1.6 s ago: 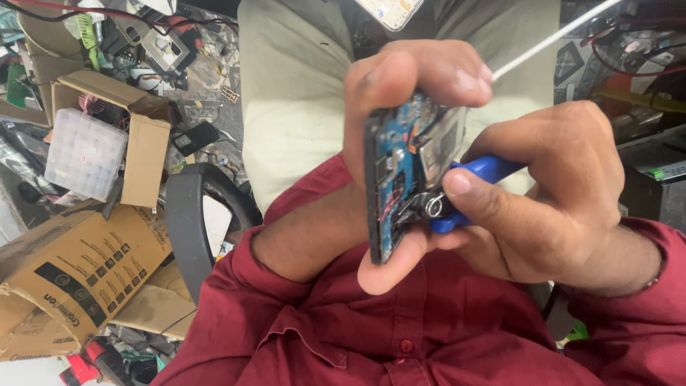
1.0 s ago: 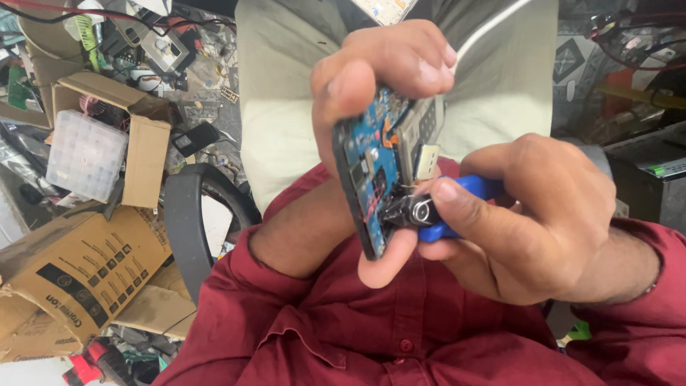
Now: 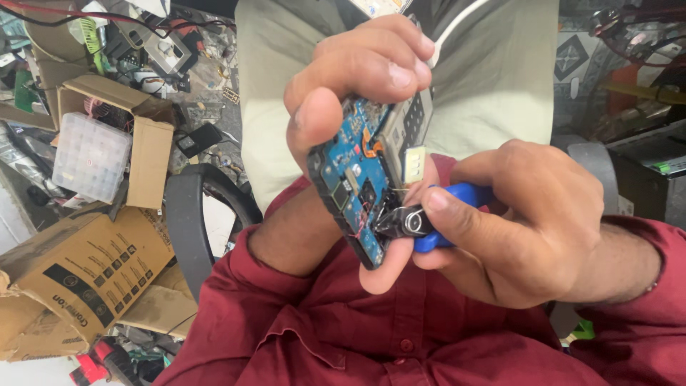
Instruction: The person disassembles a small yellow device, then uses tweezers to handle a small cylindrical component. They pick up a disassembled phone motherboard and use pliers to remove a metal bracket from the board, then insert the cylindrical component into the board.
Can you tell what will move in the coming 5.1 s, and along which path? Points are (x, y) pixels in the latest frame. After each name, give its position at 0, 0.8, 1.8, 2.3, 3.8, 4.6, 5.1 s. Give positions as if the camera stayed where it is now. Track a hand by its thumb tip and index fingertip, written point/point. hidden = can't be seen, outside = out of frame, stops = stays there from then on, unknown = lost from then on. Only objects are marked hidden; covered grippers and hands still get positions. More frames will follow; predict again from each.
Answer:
disassembled phone with blue motherboard: (381, 155) (392, 129) (407, 122) (411, 126) (415, 148) (396, 144) (414, 160)
blue-handled cutting pliers: (445, 214) (471, 181) (459, 167) (456, 166) (459, 186) (445, 201) (461, 197)
left hand: (404, 212)/(315, 111) (330, 278)/(303, 7) (364, 258)/(363, 13) (358, 259)/(381, 3) (419, 157)/(397, 44) (399, 229)/(347, 89) (406, 250)/(399, 77)
right hand: (406, 249)/(423, 193) (431, 212)/(459, 157) (419, 201)/(449, 142) (414, 197)/(444, 146) (429, 205)/(446, 166) (415, 228)/(432, 180) (416, 223)/(448, 178)

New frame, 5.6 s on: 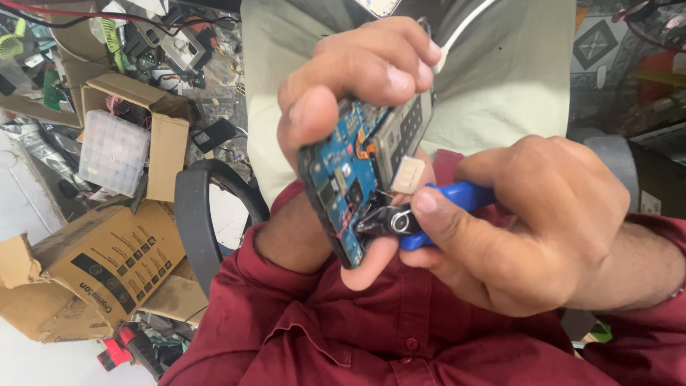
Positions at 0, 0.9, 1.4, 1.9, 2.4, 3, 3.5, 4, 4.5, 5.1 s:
disassembled phone with blue motherboard: (370, 155) (360, 146) (349, 90) (358, 95) (380, 98) (367, 86) (366, 80) (387, 98) (423, 96) (440, 115)
blue-handled cutting pliers: (434, 214) (437, 227) (484, 175) (473, 164) (462, 168) (513, 142) (551, 243) (469, 182) (482, 158) (671, 170)
left hand: (388, 214)/(315, 112) (431, 186)/(291, 100) (300, 250)/outside (311, 250)/outside (341, 256)/(390, 10) (306, 239)/outside (296, 232)/outside (351, 259)/(393, 16) (364, 266)/(446, 21) (394, 291)/outside
right hand: (402, 245)/(412, 196) (418, 264)/(429, 201) (456, 213)/(475, 154) (441, 205)/(461, 138) (438, 209)/(456, 151) (477, 184)/(472, 180) (561, 277)/(535, 213) (460, 233)/(474, 183) (466, 203)/(465, 183) (585, 167)/(645, 114)

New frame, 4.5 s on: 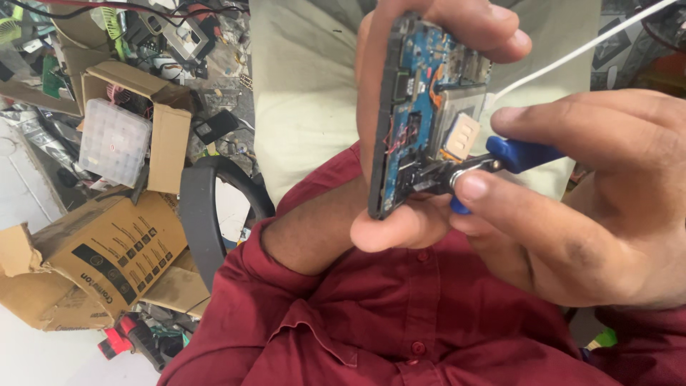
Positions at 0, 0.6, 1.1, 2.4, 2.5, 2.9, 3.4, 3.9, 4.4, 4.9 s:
disassembled phone with blue motherboard: (431, 107) (449, 132) (652, 204) (637, 161) (660, 142) (580, 90) (533, 168) (526, 206) (519, 178) (501, 182)
blue-handled cutting pliers: (488, 169) (675, 188) outside outside outside outside (650, 235) (640, 232) (638, 231) (616, 219)
left hand: (367, 272)/(457, 34) (397, 301)/(406, 3) outside/(581, 285) (607, 233)/(647, 153) (640, 215)/(675, 135) (620, 189)/(677, 138) (628, 222)/(667, 175) (634, 236)/outside (627, 226)/(668, 167) (597, 222)/(623, 170)
right hand: (469, 212)/(471, 195) (590, 182)/(652, 131) outside outside outside (657, 271)/outside (594, 232)/(655, 223) (584, 230)/(639, 216) (575, 226)/(634, 216) (560, 217)/(611, 203)

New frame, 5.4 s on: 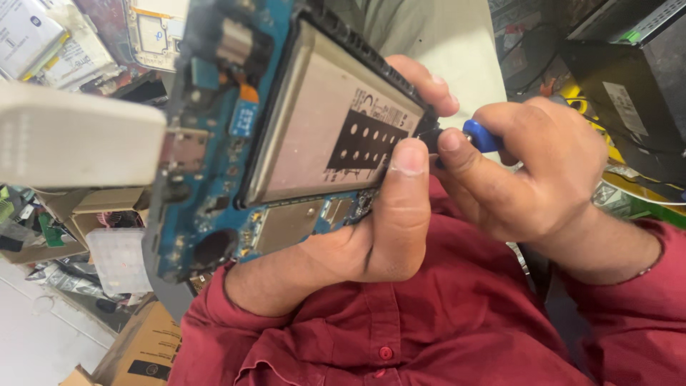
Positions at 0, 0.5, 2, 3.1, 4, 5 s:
disassembled phone with blue motherboard: (305, 134) (300, 144) (251, 123) (371, 286) hidden hidden
blue-handled cutting pliers: (466, 139) (486, 148) (504, 180) (605, 278) outside outside
left hand: (413, 144)/(434, 109) (410, 163)/(425, 109) (369, 157)/(368, 82) (546, 316)/(571, 209) unknown
right hand: (443, 149)/(436, 131) (455, 164)/(452, 144) (469, 182)/(499, 147) (546, 276)/(624, 272) unknown

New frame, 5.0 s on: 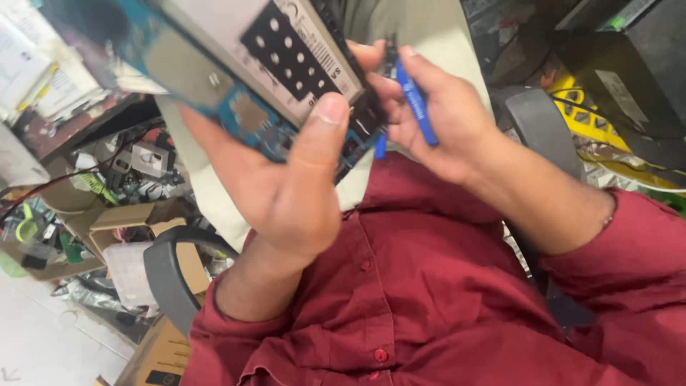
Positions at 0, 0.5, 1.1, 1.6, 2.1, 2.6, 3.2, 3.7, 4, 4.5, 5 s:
disassembled phone with blue motherboard: (247, 64) (312, 64) (336, 51) (333, 50) (591, 64) (454, 75) (367, 96) (297, 73) (307, 70) (326, 87) (330, 80)
blue-handled cutting pliers: (405, 96) hidden hidden hidden (442, 48) outside hidden hidden hidden hidden hidden
small black cylindrical component: hidden hidden hidden hidden hidden hidden outside (500, 82) (410, 162) (401, 157) (404, 153)
left hand: (339, 100)/(247, 33) (341, 127)/(298, 22) (309, 151)/outside (311, 158)/(327, 10) (531, 183)/(546, 35) (462, 148)/(448, 24) (376, 170)/(348, 33) (334, 140)/(289, 55) (345, 126)/(286, 52) (350, 126)/(288, 43) (354, 119)/(290, 36)
right hand: (411, 52)/(372, 60) (433, 44)/(400, 32) (493, 104)/(498, 102) (502, 111)/(483, 136) (411, 61)/(398, 8) outside outside (505, 85)/(500, 53) (436, 165)/(423, 135) (424, 157)/(410, 136) (426, 150)/(410, 125)

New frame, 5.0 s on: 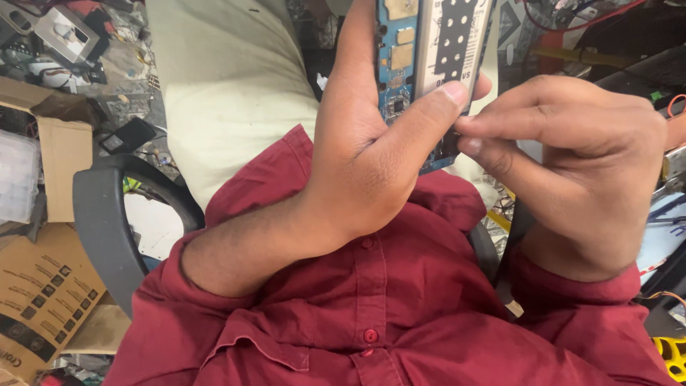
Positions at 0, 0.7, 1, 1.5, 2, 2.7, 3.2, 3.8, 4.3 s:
disassembled phone with blue motherboard: (434, 48) (452, 53) (450, 50) (460, 63) (399, 63) (384, 67) (397, 63) (392, 57) (387, 52)
small black cylindrical component: (452, 136) hidden hidden hidden (471, 149) (462, 152) (458, 145) (458, 133) (510, 108)
left hand: (446, 89)/outside (458, 101)/(419, 2) (455, 103)/(421, 5) (460, 126)/(440, 18) (427, 124)/(375, 16) (425, 140)/(403, 44) (416, 105)/(384, 13) (418, 89)/(378, 1) (412, 81)/outside
right hand: (468, 142)/(474, 115) (476, 143)/(494, 126) (469, 148)/(489, 118) (481, 163)/(509, 122) (483, 165)/(498, 135) (479, 170)/(486, 140) (485, 160)/(480, 130) (498, 123)/(480, 108) (499, 118)/(517, 103)

